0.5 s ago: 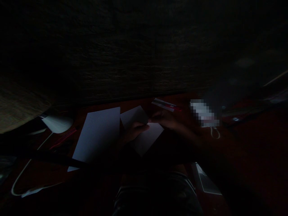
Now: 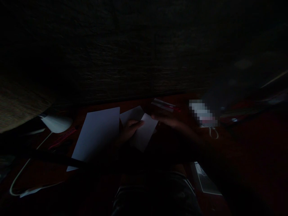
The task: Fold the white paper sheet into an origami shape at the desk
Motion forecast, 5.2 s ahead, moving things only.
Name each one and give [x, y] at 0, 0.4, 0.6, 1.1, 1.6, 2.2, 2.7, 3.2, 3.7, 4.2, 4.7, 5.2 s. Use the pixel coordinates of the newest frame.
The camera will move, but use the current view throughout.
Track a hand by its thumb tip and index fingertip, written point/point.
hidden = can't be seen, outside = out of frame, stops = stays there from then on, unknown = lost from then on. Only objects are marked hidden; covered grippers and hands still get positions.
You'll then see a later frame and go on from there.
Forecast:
small folded white paper: [145, 132] [145, 129] [144, 129] [147, 137] [148, 134] [150, 128] [151, 123] [151, 118] [151, 119] [150, 119] [145, 122] [143, 125]
left hand: [146, 121]/[137, 129] [145, 121]/[138, 129] [145, 120]/[138, 128] [150, 124]/[139, 131] [150, 123]/[141, 130] [147, 121]/[139, 129] [145, 120]/[139, 127] [142, 117]/[139, 124] [141, 116]/[139, 122] [140, 116]/[138, 123] [135, 116]/[133, 122] [135, 118]/[132, 117]
right hand: [150, 117]/[152, 119] [150, 120]/[153, 121] [150, 120]/[155, 123] [145, 119]/[152, 123] [146, 116]/[151, 123] [151, 110]/[154, 117] [154, 107]/[157, 114] [157, 102]/[160, 111] [156, 103]/[161, 112] [156, 104]/[161, 113] [152, 113]/[154, 116] [154, 115]/[157, 110]

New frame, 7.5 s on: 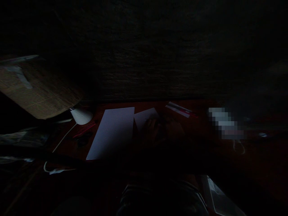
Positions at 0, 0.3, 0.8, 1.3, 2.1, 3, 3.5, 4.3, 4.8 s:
small folded white paper: [160, 128] [159, 129] [158, 128] [159, 127] [158, 128] [153, 126] [157, 128] stops
left hand: [165, 140]/[160, 126] [166, 138]/[160, 126] [155, 127]/[160, 123] [153, 128]/[161, 120] [157, 127]/[161, 124] [145, 124]/[144, 123] [159, 131]/[160, 124] [159, 130]/[158, 124] [157, 128]/[156, 123]
right hand: [160, 124]/[159, 122] [160, 124]/[159, 122] [165, 125]/[165, 122] unknown

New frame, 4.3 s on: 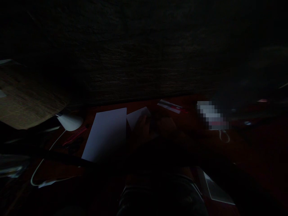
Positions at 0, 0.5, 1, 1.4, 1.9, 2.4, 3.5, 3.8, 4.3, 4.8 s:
small folded white paper: [151, 126] [150, 125] [149, 125] [149, 124] [151, 121] [150, 116] [154, 119] [152, 114] stops
left hand: [153, 128]/[152, 122] [151, 127]/[150, 121] [146, 123]/[142, 124] [144, 124]/[142, 120] [143, 117]/[141, 116] [141, 111]/[140, 114] [149, 118]/[148, 119] [148, 116]/[146, 117] stops
right hand: [155, 125]/[154, 123] [157, 122]/[156, 122] [159, 120]/[159, 123] [156, 123]/[157, 115] [157, 118]/[159, 117] [157, 114]/[157, 115] [155, 117]/[156, 118] [155, 117]/[154, 118] [155, 116]/[154, 118] [155, 116]/[153, 116]

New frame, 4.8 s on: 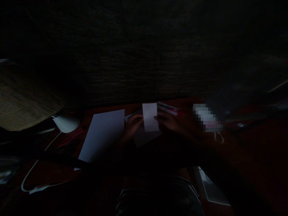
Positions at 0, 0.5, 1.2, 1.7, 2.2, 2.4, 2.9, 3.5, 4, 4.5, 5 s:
small folded white paper: [150, 117] [150, 118] [150, 118] [150, 118] [150, 119] [150, 119] [151, 121] [153, 121] [150, 118] [152, 122] [153, 123]
left hand: [144, 118]/[143, 118] [144, 119]/[143, 118] [143, 119]/[143, 119] [143, 119]/[143, 118] [143, 119]/[143, 119] [143, 119]/[142, 119] [144, 119]/[143, 119] [143, 115]/[142, 116] [147, 120]/[145, 117] [148, 120]/[146, 118] [147, 120]/[146, 124]

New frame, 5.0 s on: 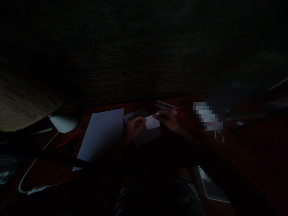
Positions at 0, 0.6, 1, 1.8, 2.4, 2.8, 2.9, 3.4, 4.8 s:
small folded white paper: [152, 122] [152, 122] [152, 123] [151, 129] [148, 127] [148, 129] [148, 129] [138, 121] [152, 126]
left hand: [146, 119]/[145, 123] [146, 119]/[145, 123] [146, 119]/[143, 125] [149, 121]/[144, 128] [145, 117]/[141, 125] [148, 119]/[141, 127] [147, 119]/[140, 127] [135, 113]/[131, 121] [146, 122]/[147, 120]
right hand: [152, 115]/[154, 118] [152, 116]/[154, 119] [154, 115]/[155, 119] [148, 122]/[155, 126] [149, 122]/[154, 126] [148, 124]/[155, 128] [148, 123]/[156, 127] [158, 112]/[159, 118] [152, 116]/[155, 121]

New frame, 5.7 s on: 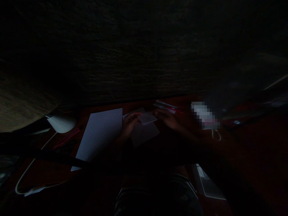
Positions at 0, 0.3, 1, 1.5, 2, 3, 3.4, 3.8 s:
small folded white paper: [147, 118] [145, 121] [146, 121] [154, 123] [157, 130] stops
left hand: [141, 115]/[141, 115] [141, 115]/[141, 115] [143, 117]/[140, 119] [150, 129]/[150, 122] [151, 132]/[152, 127] [151, 132]/[152, 127] [150, 131]/[152, 128] [151, 130]/[148, 127]
right hand: [154, 113]/[150, 114] [150, 123]/[148, 116] [154, 113]/[153, 115] [152, 115]/[155, 116] [153, 121]/[152, 122] [154, 122]/[150, 122] stops

